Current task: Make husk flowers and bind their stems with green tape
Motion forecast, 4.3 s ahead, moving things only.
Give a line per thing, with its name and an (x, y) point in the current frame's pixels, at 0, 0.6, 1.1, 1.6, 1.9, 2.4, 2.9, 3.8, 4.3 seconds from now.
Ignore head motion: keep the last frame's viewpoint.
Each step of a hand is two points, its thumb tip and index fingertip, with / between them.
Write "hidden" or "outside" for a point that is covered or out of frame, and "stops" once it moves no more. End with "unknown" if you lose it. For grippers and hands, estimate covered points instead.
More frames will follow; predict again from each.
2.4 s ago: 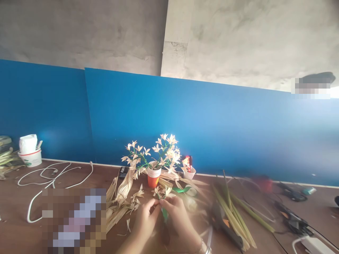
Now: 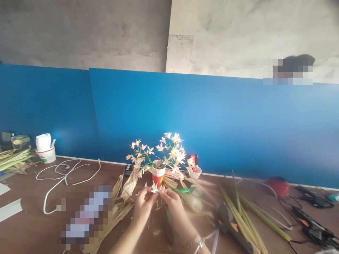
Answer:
single husk flower on thin stem: (155, 188) (157, 186) (146, 188) (152, 190) (152, 189) (154, 189) (154, 189) (148, 191) (152, 195)
left hand: (159, 192)/(156, 189) (158, 194)/(159, 192) (150, 193)/(150, 192) (143, 196)/(149, 202) (136, 187)/(147, 188) (150, 192)/(150, 194) (144, 196)/(146, 204) (154, 194)/(154, 195) (155, 196)/(154, 204)
right hand: (159, 191)/(159, 196) (161, 189)/(161, 196) (165, 188)/(164, 193) (157, 194)/(158, 202) (158, 194)/(158, 200) (158, 194)/(160, 201) (158, 194)/(158, 199) (156, 196)/(155, 197) (155, 199)/(158, 201)

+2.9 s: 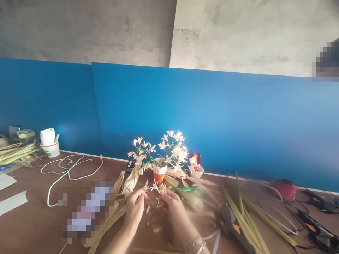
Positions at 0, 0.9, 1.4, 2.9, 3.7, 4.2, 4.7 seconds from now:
single husk flower on thin stem: (155, 186) (149, 188) (153, 193) (143, 184) (158, 192) (156, 191) (146, 186)
left hand: (145, 193)/(147, 201) (155, 192)/(156, 193) (156, 194)/(155, 201) (147, 185)/(144, 192) (162, 196)/(161, 204) (159, 196)/(156, 201) (152, 189)/(153, 187)
right hand: (160, 192)/(159, 196) (157, 193)/(156, 195) (156, 197)/(158, 199) (153, 204)/(150, 206) (167, 195)/(163, 197) (169, 199)/(167, 202) (161, 205)/(161, 209)

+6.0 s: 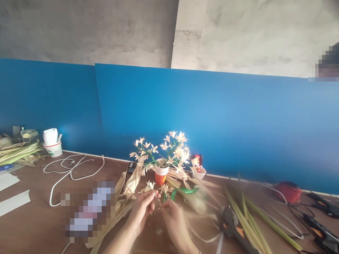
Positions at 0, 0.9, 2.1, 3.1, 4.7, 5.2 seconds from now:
left hand: (157, 192)/(158, 191) (157, 193)/(158, 194) (155, 190)/(156, 192) (161, 196)/(163, 201) unknown
right hand: (162, 209)/(162, 213) (163, 209)/(163, 213) (158, 207)/(160, 213) (160, 203)/(159, 211) (135, 181)/(134, 184) unknown

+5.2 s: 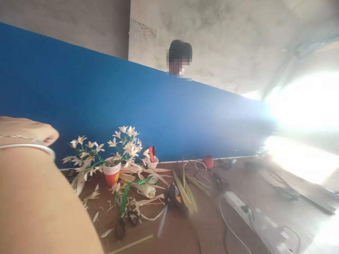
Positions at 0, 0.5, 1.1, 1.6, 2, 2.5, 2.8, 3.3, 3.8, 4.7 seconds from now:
husk flower sprig with green stem: hidden (108, 190) (114, 188) (111, 188) (112, 189) (114, 189) stops
black hot glue gun: (175, 198) (175, 198) (158, 186) (169, 176) (178, 168) (120, 203) (122, 203) stops

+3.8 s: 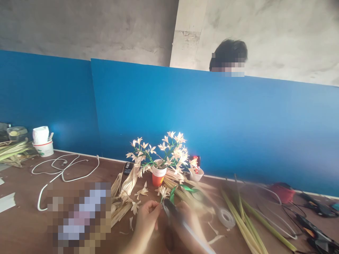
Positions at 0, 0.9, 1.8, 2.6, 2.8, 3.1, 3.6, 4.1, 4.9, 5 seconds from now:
husk flower sprig with green stem: (164, 193) (164, 194) (164, 193) (164, 193) (164, 193) (164, 193) (177, 214) (164, 193) stops
black hot glue gun: (173, 212) (173, 213) (173, 213) (173, 214) (173, 214) (174, 214) (193, 201) (218, 214) (235, 229) (238, 235)
left hand: (162, 203)/(161, 211) (162, 203)/(161, 212) (163, 202)/(162, 213) (163, 203)/(163, 212) (163, 203)/(162, 213) (163, 202)/(162, 213) (170, 218)/(169, 226) (162, 204)/(160, 212) (160, 198)/(158, 207) (159, 197)/(157, 204)
right hand: (168, 213)/(171, 221) (168, 214)/(172, 224) (169, 214)/(172, 223) (170, 214)/(172, 220) (170, 216)/(173, 222) (169, 215)/(171, 221) (183, 209)/(182, 213) (214, 220)/(211, 212) (227, 228)/(221, 216) (205, 218)/(198, 213)

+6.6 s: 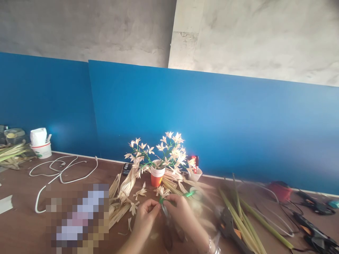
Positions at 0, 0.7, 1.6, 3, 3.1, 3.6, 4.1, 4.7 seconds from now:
left hand: (163, 203)/(160, 211) (158, 197)/(157, 204) (161, 199)/(159, 209) (164, 203)/(162, 210) (164, 203)/(163, 210) (162, 201)/(161, 207) (164, 204)/(162, 211) (157, 197)/(157, 197)
right hand: (166, 201)/(165, 208) (167, 207)/(163, 200) (165, 197)/(166, 203) (163, 198)/(165, 205) (163, 197)/(165, 204) (164, 199)/(161, 203) (164, 199)/(161, 204) (167, 198)/(166, 204)

